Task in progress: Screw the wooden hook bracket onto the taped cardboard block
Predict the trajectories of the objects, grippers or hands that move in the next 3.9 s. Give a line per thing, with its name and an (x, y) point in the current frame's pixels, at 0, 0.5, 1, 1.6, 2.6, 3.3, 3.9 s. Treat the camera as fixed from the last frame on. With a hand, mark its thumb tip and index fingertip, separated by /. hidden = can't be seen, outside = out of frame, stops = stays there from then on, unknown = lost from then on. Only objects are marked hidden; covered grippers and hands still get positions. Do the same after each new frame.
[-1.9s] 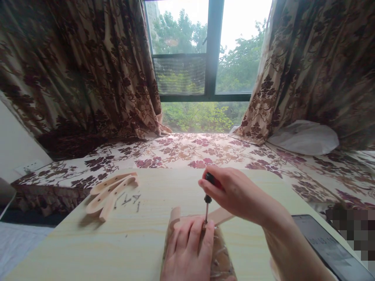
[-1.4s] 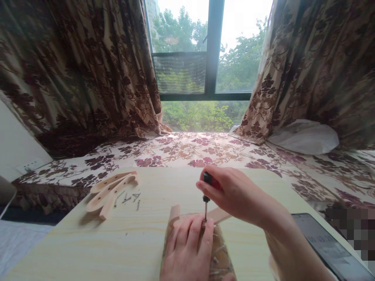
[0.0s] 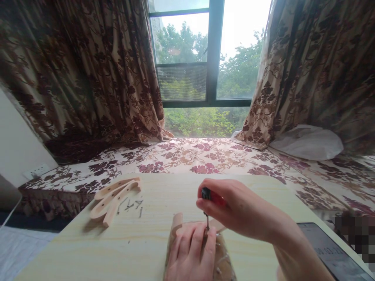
small black-handled screwdriver: (207, 205) (206, 205) (207, 203) (210, 200) (206, 205) (208, 211) (214, 205)
small metal screw: (208, 230) (209, 232) (208, 231) (208, 232) (209, 236) (211, 239) (213, 250)
left hand: (205, 254)/(212, 232) (207, 257)/(213, 232) (212, 264)/(212, 232) outside/(213, 232) (218, 278)/(213, 230) outside/(215, 232) outside/(215, 234)
right hand: (201, 201)/(207, 206) (201, 197)/(205, 201) (201, 198)/(209, 205) (204, 193)/(208, 196) (205, 201)/(205, 203) (212, 210)/(207, 211) (214, 204)/(215, 207)

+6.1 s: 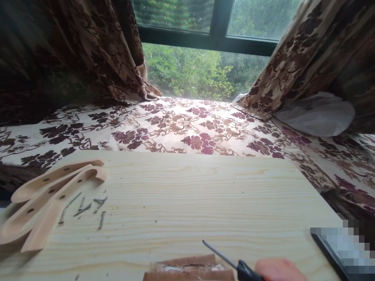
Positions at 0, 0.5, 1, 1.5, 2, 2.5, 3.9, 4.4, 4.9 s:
small metal screw: hidden outside (202, 232) (199, 218) (197, 216) hidden hidden hidden (203, 240)

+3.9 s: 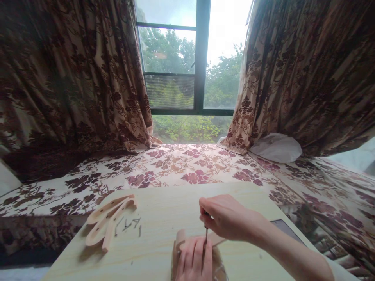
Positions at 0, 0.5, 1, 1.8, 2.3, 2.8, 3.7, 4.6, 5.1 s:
small black-handled screwdriver: (208, 221) (208, 222) (208, 221) (207, 222) (215, 222) (231, 239) (234, 221) (223, 229) (218, 226)
left hand: (206, 256)/(210, 242) (220, 280)/(208, 244) (212, 277)/(212, 244) (214, 279)/(213, 244) (222, 276)/(212, 244) (206, 262)/(213, 245) (220, 280)/(212, 244) stops
right hand: (205, 215)/(207, 219) (206, 217)/(208, 219) (206, 216)/(208, 219) (205, 221)/(208, 224) (214, 227)/(213, 230) (231, 244)/(229, 242) (228, 221)/(225, 224) (222, 226)/(223, 232) (216, 227)/(217, 230)

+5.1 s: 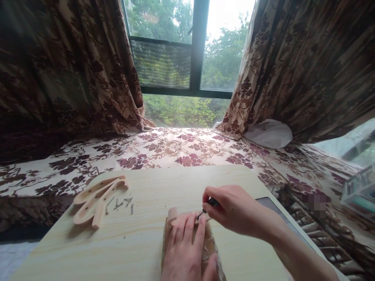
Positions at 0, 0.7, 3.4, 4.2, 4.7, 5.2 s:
small black-handled screwdriver: (209, 205) (201, 200) (201, 198) (197, 202) (199, 203) (202, 203)
right hand: (208, 205)/(208, 208) (203, 202)/(199, 203) (199, 194)/(201, 199) (194, 196)/(193, 197) (198, 200)/(198, 203) (201, 202)/(200, 204)

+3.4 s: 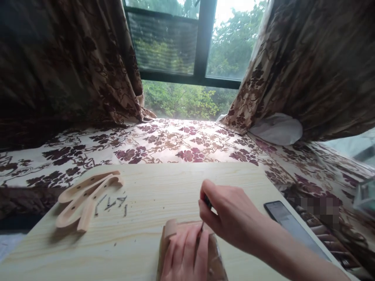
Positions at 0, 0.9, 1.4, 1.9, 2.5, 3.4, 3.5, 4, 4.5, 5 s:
small black-handled screwdriver: (207, 207) (202, 211) (205, 212) (209, 213) (207, 209) (204, 212) (204, 212) (203, 219) stops
right hand: (205, 202)/(207, 208) (199, 204)/(197, 204) (203, 209)/(203, 212) (208, 212)/(206, 214) (203, 205)/(205, 208) (200, 204)/(205, 206) (200, 206)/(204, 207) (197, 208)/(201, 211) (202, 217)/(204, 221) (197, 211)/(200, 216)

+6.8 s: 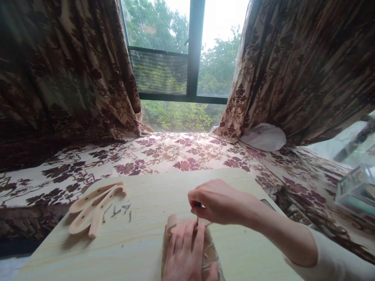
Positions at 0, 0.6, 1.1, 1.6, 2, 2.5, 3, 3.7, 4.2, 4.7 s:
left hand: (203, 257)/(202, 225) (203, 258)/(202, 226) (206, 260)/(204, 225) (208, 261)/(204, 224) (203, 259)/(202, 225) (197, 240)/(199, 226) (201, 257)/(201, 226) (203, 257)/(202, 225) (202, 256)/(202, 225) (206, 259)/(203, 225)
right hand: (197, 208)/(197, 211) (195, 205)/(197, 206) (198, 207)/(199, 209) (199, 205)/(201, 209) (198, 206)/(197, 205) (195, 207)/(197, 209) (194, 206)/(197, 209) (196, 201)/(201, 201) stops

